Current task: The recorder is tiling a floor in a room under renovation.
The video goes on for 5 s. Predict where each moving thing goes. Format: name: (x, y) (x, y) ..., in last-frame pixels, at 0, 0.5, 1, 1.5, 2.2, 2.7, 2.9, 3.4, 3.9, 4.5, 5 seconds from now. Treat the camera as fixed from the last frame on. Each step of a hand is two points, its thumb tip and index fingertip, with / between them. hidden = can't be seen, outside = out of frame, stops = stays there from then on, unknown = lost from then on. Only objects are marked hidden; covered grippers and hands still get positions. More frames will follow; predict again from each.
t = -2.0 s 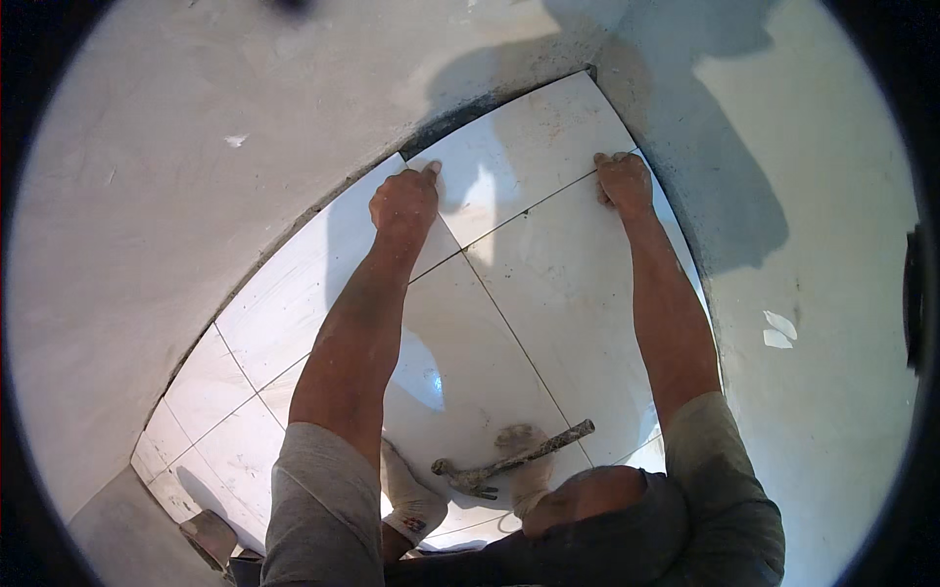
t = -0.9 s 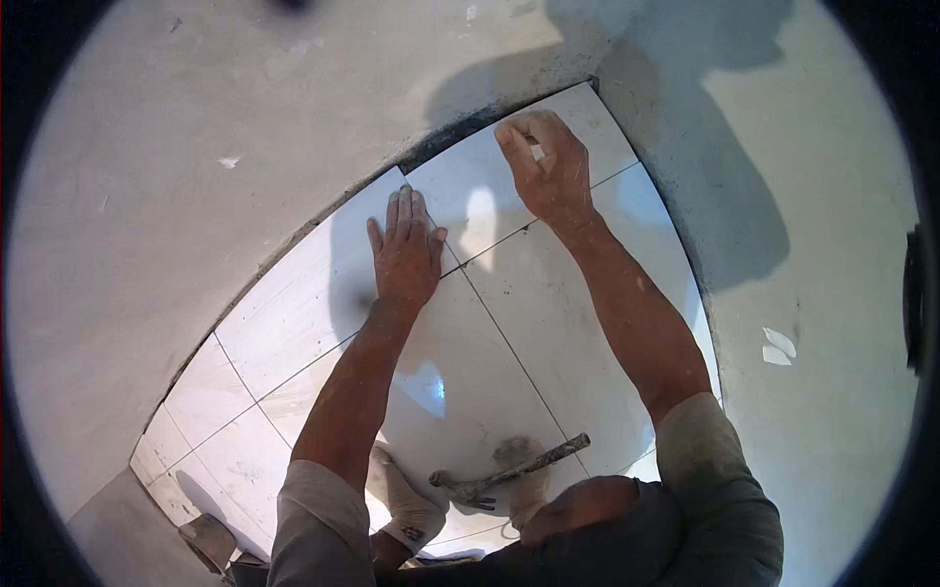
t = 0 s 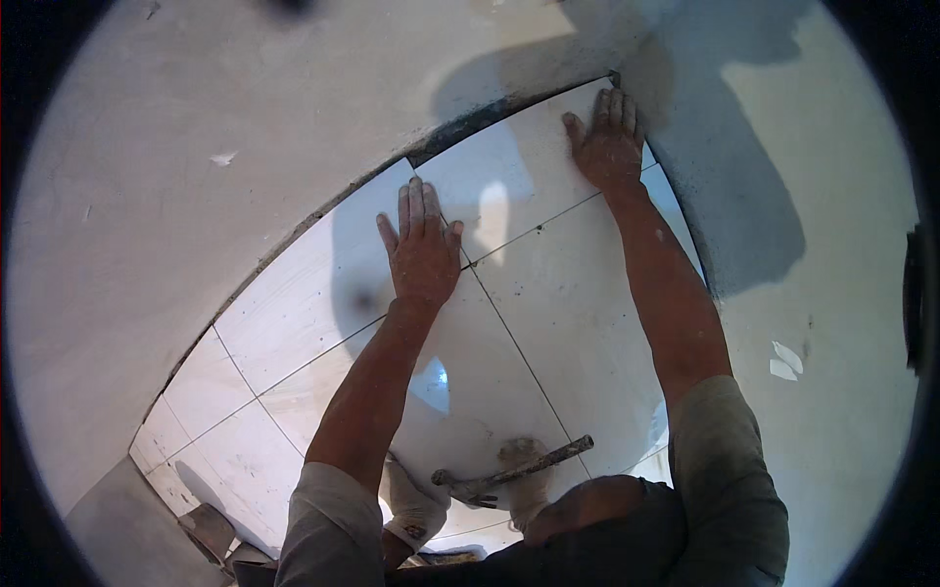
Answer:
left hand: (454, 225)/(428, 187) (453, 219)/(431, 175) (441, 204)/(419, 165) (449, 178)/(430, 146) (476, 213)/(440, 170) (482, 211)/(443, 166) (477, 210)/(440, 166) (456, 176)/(431, 144) (442, 164)/(421, 152) (465, 164)/(440, 144) (456, 156)/(436, 144)
right hand: (570, 117)/(608, 91) (584, 225)/(614, 192) (578, 233)/(608, 201) (582, 234)/(611, 202) (563, 217)/(577, 180) (512, 153)/(512, 118) (514, 164)/(515, 124) unknown

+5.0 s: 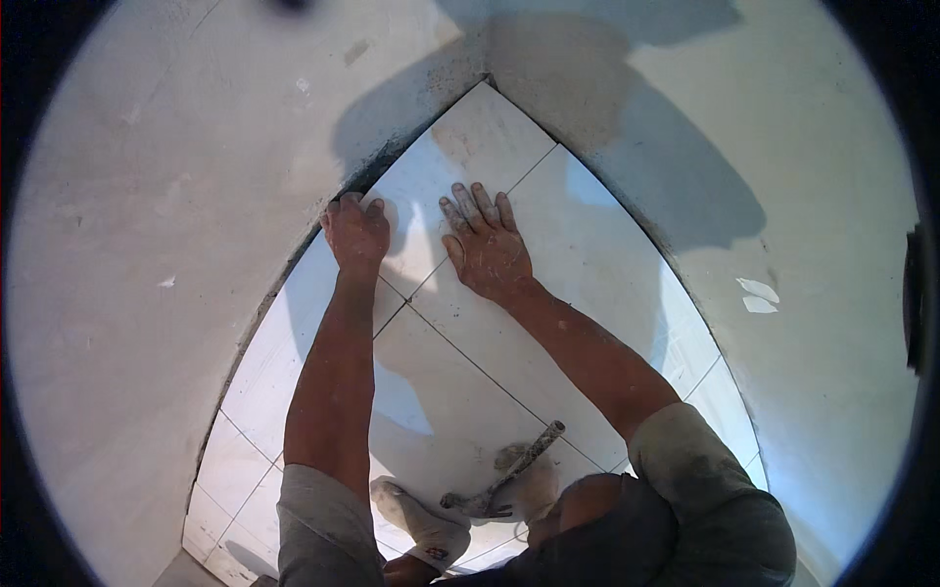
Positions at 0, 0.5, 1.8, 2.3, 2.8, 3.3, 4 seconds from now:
white rectangular cut tile: (451, 185) (445, 185) (451, 183) (446, 185) (448, 182) (436, 181) (414, 231)
left hand: (376, 204)/(357, 199) (383, 225)/(348, 205) (435, 304)/(394, 282) (424, 304)/(386, 284) (400, 287)/(373, 275) (376, 283)/(366, 277) (225, 368)/(219, 345)
right hand: (449, 240)/(449, 202) (452, 237)/(450, 200) (347, 231)/(346, 213) (344, 235)/(343, 217) (343, 238)/(341, 218) (446, 233)/(445, 234) (423, 251)/(419, 241)

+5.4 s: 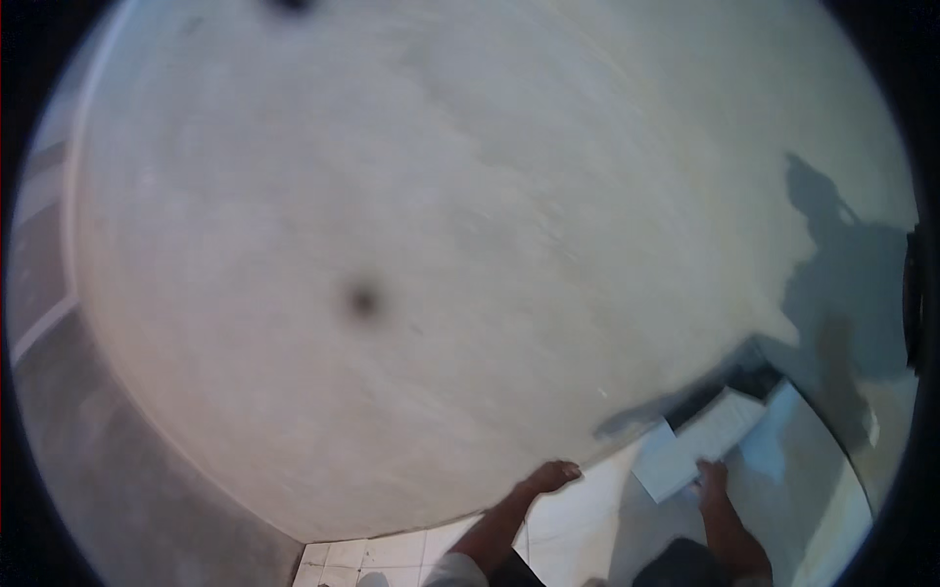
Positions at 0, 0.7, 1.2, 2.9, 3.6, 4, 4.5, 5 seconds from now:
white rectangular cut tile: (702, 443) (723, 421) (727, 410) stops
left hand: (580, 480)/(577, 469) (676, 461)/(677, 465) (678, 451)/(680, 451) (673, 448)/(674, 464) (685, 447)/(681, 465) stops
right hand: (700, 459)/(705, 453) (719, 439)/(719, 438) (723, 426)/(724, 430) (717, 430)/(718, 431) (727, 432)/(727, 451) (732, 437)/(737, 451) (760, 413)/(775, 396) (766, 406)/(782, 386)

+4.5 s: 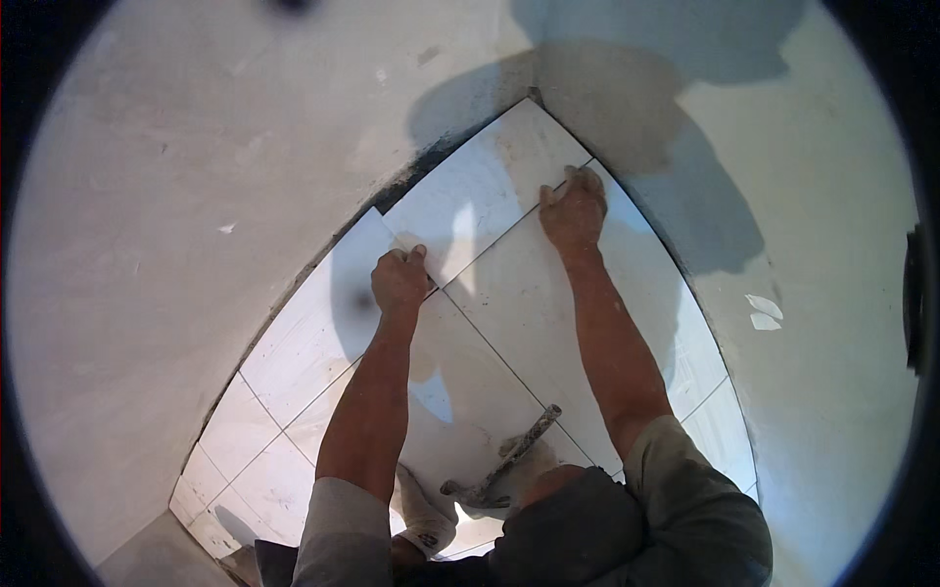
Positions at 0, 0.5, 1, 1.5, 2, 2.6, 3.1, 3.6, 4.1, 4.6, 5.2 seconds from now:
left hand: (421, 246)/(416, 268) (425, 248)/(414, 265) (441, 264)/(421, 255) (453, 280)/(439, 253) (458, 274)/(445, 251) (491, 294)/(464, 267) (524, 323)/(495, 292) (524, 316)/(497, 281) (485, 301)/(448, 271) (483, 306)/(449, 273) (486, 308)/(454, 276)
right hand: (547, 191)/(571, 169) (555, 180)/(581, 156) (555, 177)/(582, 153) (563, 187)/(585, 156) (569, 191)/(590, 159) (578, 219)/(592, 185) (582, 238)/(593, 203) (588, 218)/(595, 190) (508, 375)/(506, 342) (485, 284)/(489, 260) (398, 221)/(411, 183)

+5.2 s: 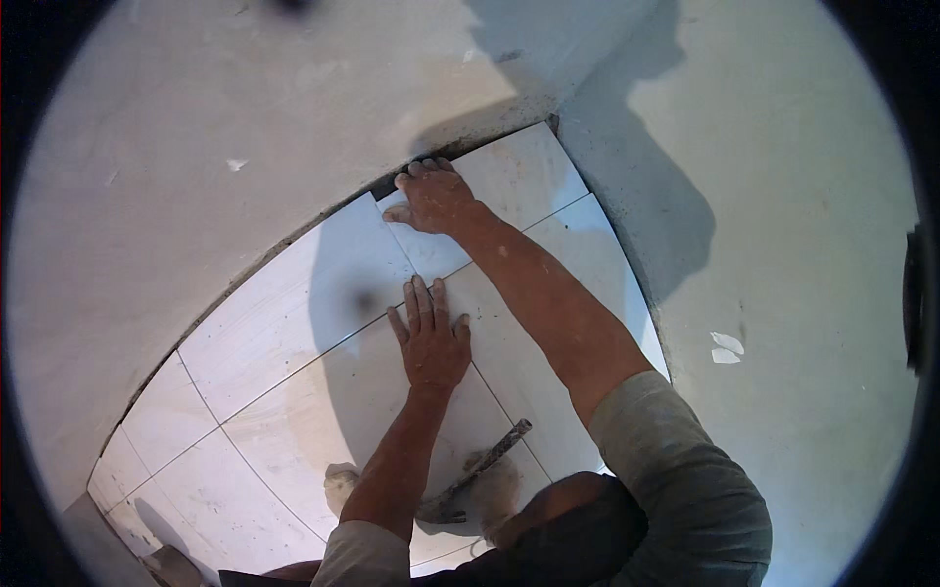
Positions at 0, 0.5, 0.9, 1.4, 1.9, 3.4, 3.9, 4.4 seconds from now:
white rectangular cut tile: (488, 194) (487, 195) (490, 193) (487, 196) (491, 191) (361, 380) (358, 403) (358, 404)
left hand: (462, 320)/(436, 282) (460, 322)/(436, 286) (463, 320)/(439, 286) (460, 324)/(438, 288) (459, 326)/(439, 290) (322, 347)/(327, 363) (331, 372)/(325, 405) (332, 368)/(327, 390)
right hand: (386, 215)/(404, 180) (390, 214)/(409, 180) (389, 213)/(410, 184) (376, 201)/(398, 181) (373, 199)/(403, 177) unknown

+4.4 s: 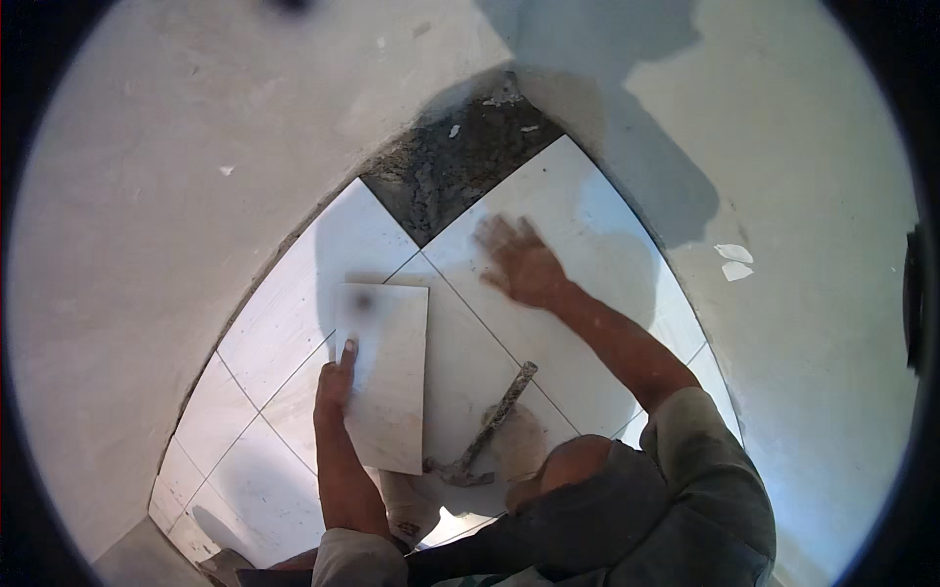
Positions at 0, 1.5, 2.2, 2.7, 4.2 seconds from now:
right hand: (487, 268)/(488, 223) (466, 288)/(465, 257) (462, 253)/(456, 218) (451, 256)/(449, 219) (427, 266)/(439, 240)

